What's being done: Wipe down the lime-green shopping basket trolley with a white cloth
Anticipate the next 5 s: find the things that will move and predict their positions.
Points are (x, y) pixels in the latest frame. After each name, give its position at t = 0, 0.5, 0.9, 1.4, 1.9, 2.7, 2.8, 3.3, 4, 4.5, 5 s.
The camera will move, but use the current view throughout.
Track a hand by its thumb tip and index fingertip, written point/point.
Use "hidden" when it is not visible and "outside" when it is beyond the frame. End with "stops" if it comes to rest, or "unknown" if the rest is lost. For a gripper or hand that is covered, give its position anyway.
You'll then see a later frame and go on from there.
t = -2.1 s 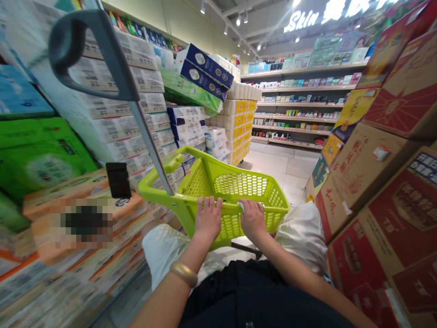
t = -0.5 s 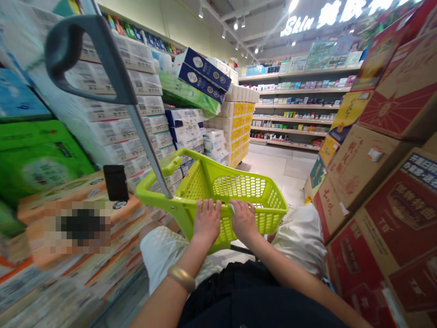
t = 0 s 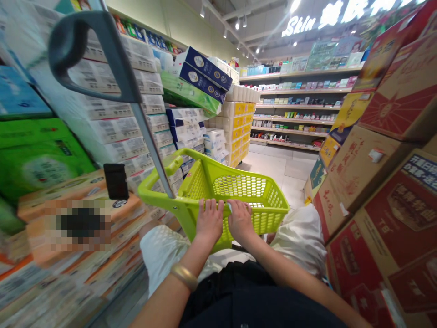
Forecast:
white cloth: (229, 208) (238, 207) (241, 207) (239, 208) (232, 207) (247, 208) (254, 207) (251, 206) (253, 204) (248, 204) (242, 202)
right hand: (235, 215)/(227, 203) (242, 215)/(235, 203) (245, 214)/(237, 203) (245, 214)/(236, 204) (237, 214)/(228, 204) (252, 213)/(243, 204) (258, 212)/(249, 203) (256, 212)/(248, 202) (259, 211)/(251, 201) (254, 210)/(246, 200) (248, 208)/(240, 199)

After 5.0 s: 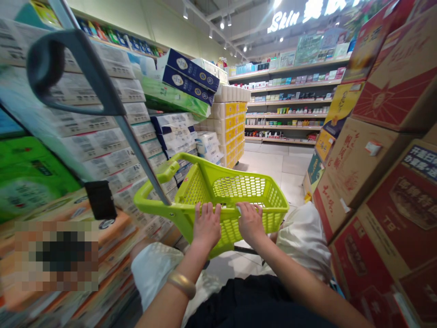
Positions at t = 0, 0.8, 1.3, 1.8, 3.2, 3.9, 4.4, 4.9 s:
white cloth: (239, 210) (251, 210) (254, 211) (245, 213) (260, 216) (249, 214) (262, 215) (261, 216)
left hand: (217, 223)/(218, 205) (211, 220)/(213, 200) (235, 232)/(238, 207) stops
right hand: (246, 216)/(237, 206) (257, 215)/(249, 205) (261, 219)/(252, 208) (253, 220)/(243, 209) (264, 223)/(255, 210) (255, 221)/(246, 208) (268, 223)/(258, 210) (266, 222)/(257, 209)

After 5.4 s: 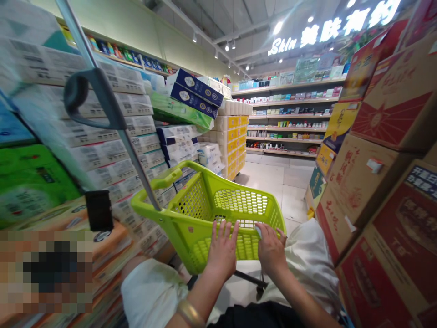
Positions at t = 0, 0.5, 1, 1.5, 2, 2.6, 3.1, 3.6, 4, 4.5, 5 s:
lime-green shopping basket trolley: (216, 214) (216, 214) (215, 214) (216, 213) (217, 212) (218, 213) (218, 212) (219, 213) (219, 213) (220, 213) (221, 205)
white cloth: (258, 231) (258, 231) (255, 231) (245, 229) (244, 228) (246, 229) (246, 227) (246, 229) (270, 230) (272, 232) (261, 234)
left hand: (235, 252)/(237, 223) (234, 252)/(238, 224) (234, 254)/(237, 225) (235, 252)/(238, 224) (239, 253)/(239, 221) (239, 253)/(239, 220) (239, 253)/(240, 221) (240, 252)/(241, 221) (236, 252)/(239, 221) (236, 252)/(242, 221) (225, 243)/(231, 215)
right hand: (263, 239)/(252, 225) (265, 239)/(253, 226) (262, 239)/(251, 226) (254, 236)/(243, 224) (252, 234)/(242, 223) (254, 234)/(244, 224) (254, 234)/(244, 223) (254, 234)/(245, 224) (275, 238)/(266, 226) (278, 240)/(268, 227) (269, 243)/(257, 228)

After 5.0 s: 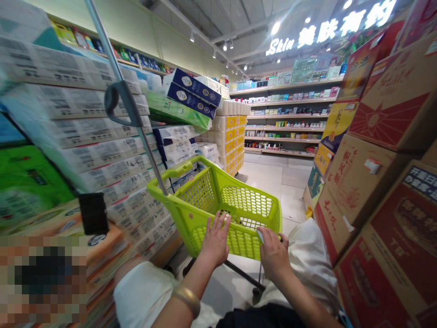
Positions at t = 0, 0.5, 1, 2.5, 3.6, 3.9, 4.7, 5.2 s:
lime-green shopping basket trolley: (220, 206) (219, 206) (221, 210) (230, 208) stops
white cloth: (260, 235) (244, 246) (243, 256) (224, 248) (228, 248) (242, 245) (230, 250) (257, 240)
left hand: (224, 245)/(230, 217) (211, 232)/(213, 214) (236, 272)/(238, 250) (222, 252)/(224, 239) (219, 258)/(224, 241) (222, 260)/(225, 241) stops
right hand: (268, 245)/(256, 229) (253, 258)/(240, 241) (253, 261)/(240, 251) (233, 252)/(222, 244) (235, 251)/(224, 247) (246, 249)/(236, 244) (238, 252)/(229, 249) (264, 245)/(253, 241)

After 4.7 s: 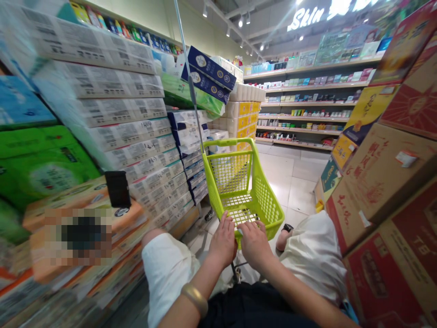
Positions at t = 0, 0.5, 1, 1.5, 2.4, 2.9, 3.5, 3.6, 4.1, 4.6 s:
white cloth: (240, 231) (266, 225) (233, 230) (230, 228) (258, 229) (258, 229) (248, 229) (257, 229) (250, 236) (255, 222)
left hand: (232, 239)/(236, 225) (232, 240)/(236, 226) (226, 235)/(231, 222) (225, 234)/(231, 221) (224, 235)/(231, 221) (222, 236)/(229, 222) (216, 231)/(224, 220) (214, 230)/(222, 218) (233, 246)/(240, 228) (229, 241)/(234, 234)
right hand: (248, 234)/(239, 230) (273, 230)/(263, 225) (242, 234)/(234, 227) (236, 232)/(229, 226) (264, 234)/(253, 225) (266, 234)/(254, 227) (255, 235)/(245, 227) (264, 235)/(252, 226) (261, 242)/(246, 232) (262, 224)/(251, 221)

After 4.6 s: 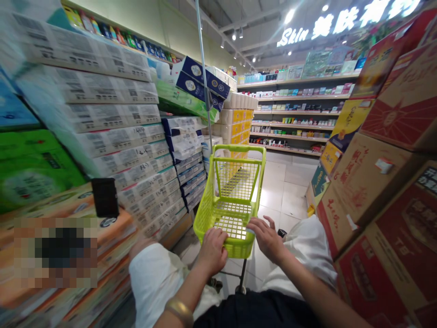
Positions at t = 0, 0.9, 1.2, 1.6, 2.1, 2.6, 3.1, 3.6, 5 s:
white cloth: (249, 229) (239, 240) (241, 227) (236, 230) (236, 229) (236, 229) (234, 230) (237, 225) (235, 230)
left hand: (223, 250)/(228, 242) (237, 252)/(235, 244) (234, 252)/(231, 247) (228, 250)/(224, 249) (227, 251)/(224, 250) stops
right hand: (256, 231)/(245, 228) (247, 239)/(235, 234) (247, 229)/(236, 227) (240, 231)/(231, 232) stops

